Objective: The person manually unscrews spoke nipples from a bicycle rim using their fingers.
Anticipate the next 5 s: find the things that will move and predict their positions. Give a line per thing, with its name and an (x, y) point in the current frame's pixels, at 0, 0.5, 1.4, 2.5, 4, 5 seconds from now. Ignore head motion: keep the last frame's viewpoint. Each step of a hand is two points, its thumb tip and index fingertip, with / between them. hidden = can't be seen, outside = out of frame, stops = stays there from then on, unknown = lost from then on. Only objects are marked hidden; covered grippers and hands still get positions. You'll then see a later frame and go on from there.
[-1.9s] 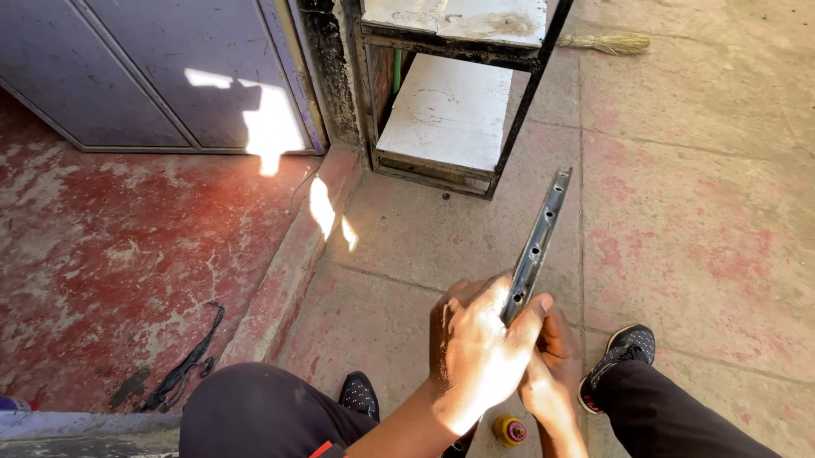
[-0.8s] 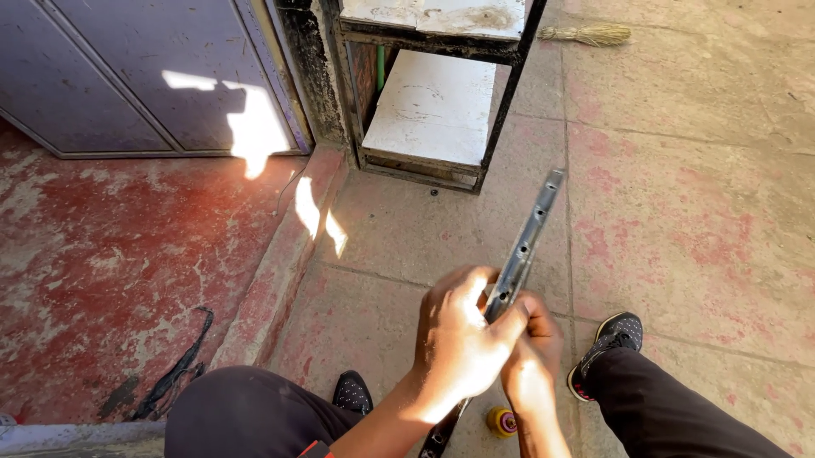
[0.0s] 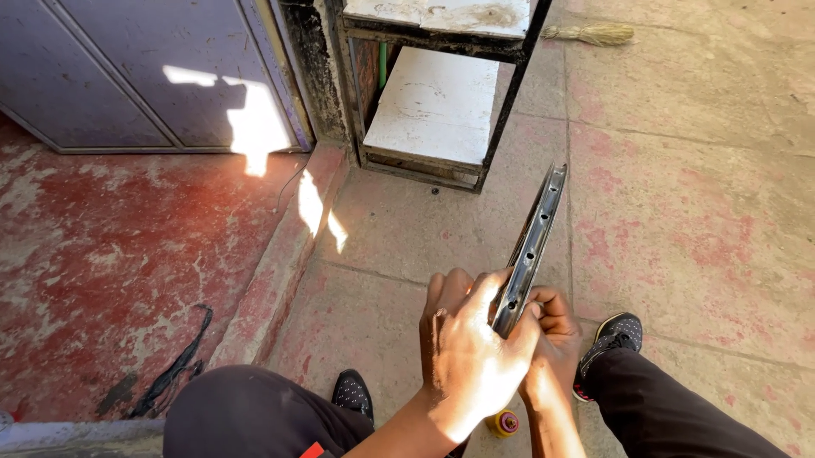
left hand: (527, 313)/(520, 281) (523, 300)/(510, 291) (519, 302)/(504, 285) (530, 308)/(513, 286) (519, 309)/(510, 304) (517, 307)/(510, 304)
right hand: (523, 306)/(520, 303) (504, 325)/(512, 310) (522, 307)/(502, 318) (526, 305)/(517, 302) (529, 311)/(514, 322) (527, 314)/(507, 308)

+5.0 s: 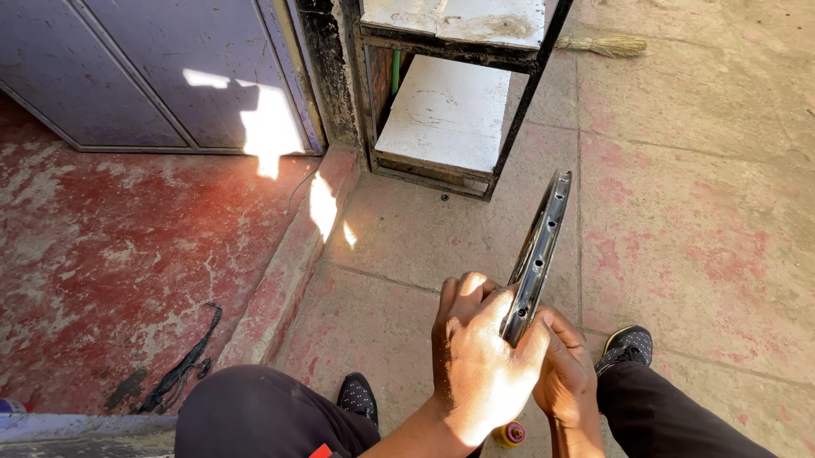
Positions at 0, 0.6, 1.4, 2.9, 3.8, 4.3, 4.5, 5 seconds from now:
left hand: (536, 317)/(529, 314) (540, 307)/(528, 301) (540, 317)/(529, 312) (541, 313)/(519, 322) (536, 315)/(515, 326) (544, 320)/(517, 326) (542, 316)/(520, 324) (546, 320)/(512, 336)
right hand: (541, 324)/(521, 317) (537, 330)/(523, 309) (536, 332)/(530, 324) (511, 337)/(540, 309) (535, 329)/(535, 352) (512, 338)/(526, 302) (526, 327)/(508, 322) (528, 328)/(523, 338)

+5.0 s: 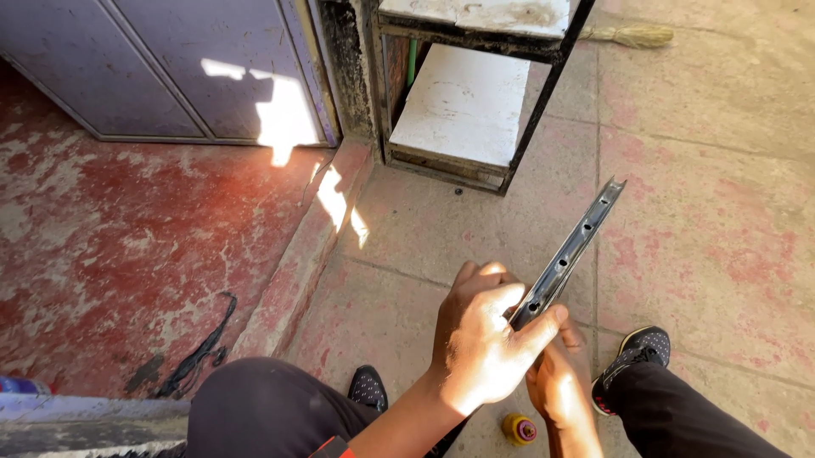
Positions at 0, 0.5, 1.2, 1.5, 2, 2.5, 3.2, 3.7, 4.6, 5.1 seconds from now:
spoked metal bicycle wheel rim: (546, 289) (539, 286) (544, 288) (542, 288) (505, 282) (512, 295) (541, 301) (533, 289) (489, 292) (484, 293)
round silver spoke wrench: hidden hidden hidden hidden hidden hidden hidden (533, 306) (523, 330) (509, 327)
left hand: (558, 315)/(522, 331) (551, 309)/(508, 333) (558, 311)/(521, 322) (556, 314)/(523, 320) (510, 317)/(498, 326) (521, 338)/(511, 317) (550, 364)/(532, 329) (532, 333)/(541, 308) (492, 325)/(485, 315) (477, 337)/(480, 310)
right hand: (538, 323)/(533, 333) (532, 325)/(521, 310) (564, 320)/(542, 328) (524, 342)/(534, 285) (513, 320)/(492, 309) (525, 320)/(504, 308) (513, 418)/(494, 404) (528, 329)/(533, 295) (509, 359)/(532, 306) (498, 359)/(509, 309)

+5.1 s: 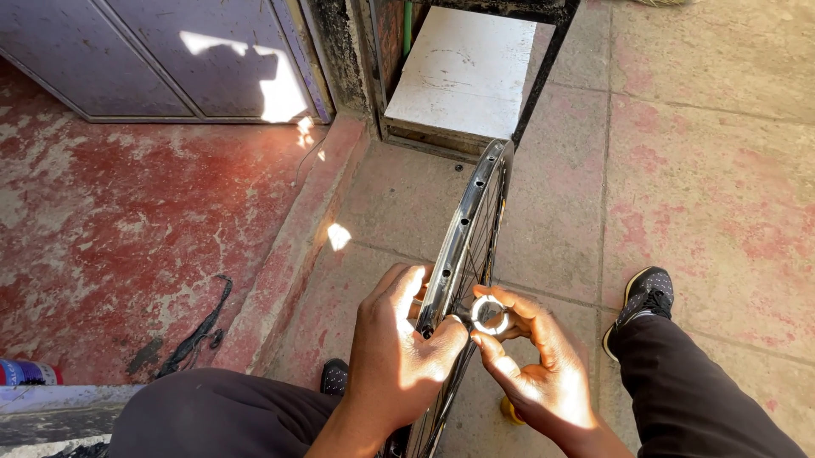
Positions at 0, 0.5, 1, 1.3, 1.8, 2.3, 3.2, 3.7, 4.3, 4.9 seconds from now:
spoked metal bicycle wheel rim: (456, 280) (459, 278) (466, 278) (468, 277) (481, 279) (489, 279) (525, 272) (512, 271) (527, 269) (526, 273)
round silver spoke wrench: (489, 314) (474, 301) (479, 301) (488, 303) (493, 305) hidden hidden hidden hidden hidden
left hand: (447, 327)/(452, 298) (467, 326)/(462, 283) (473, 328)/(466, 285) (481, 327)/(476, 263) (488, 332)/(485, 271) (497, 332)/(491, 279) (538, 336)/(535, 284) (529, 330)/(517, 280) (544, 333)/(525, 286) (540, 341)/(536, 281)
right hand: (476, 347)/(489, 295) (467, 324)/(476, 280) (471, 319)/(467, 274) (470, 316)/(470, 277) (498, 306)/(469, 290) (507, 305)/(483, 281) (532, 296)/(512, 296) (521, 302)/(506, 283) (528, 289)/(523, 280) (509, 329)/(504, 291)

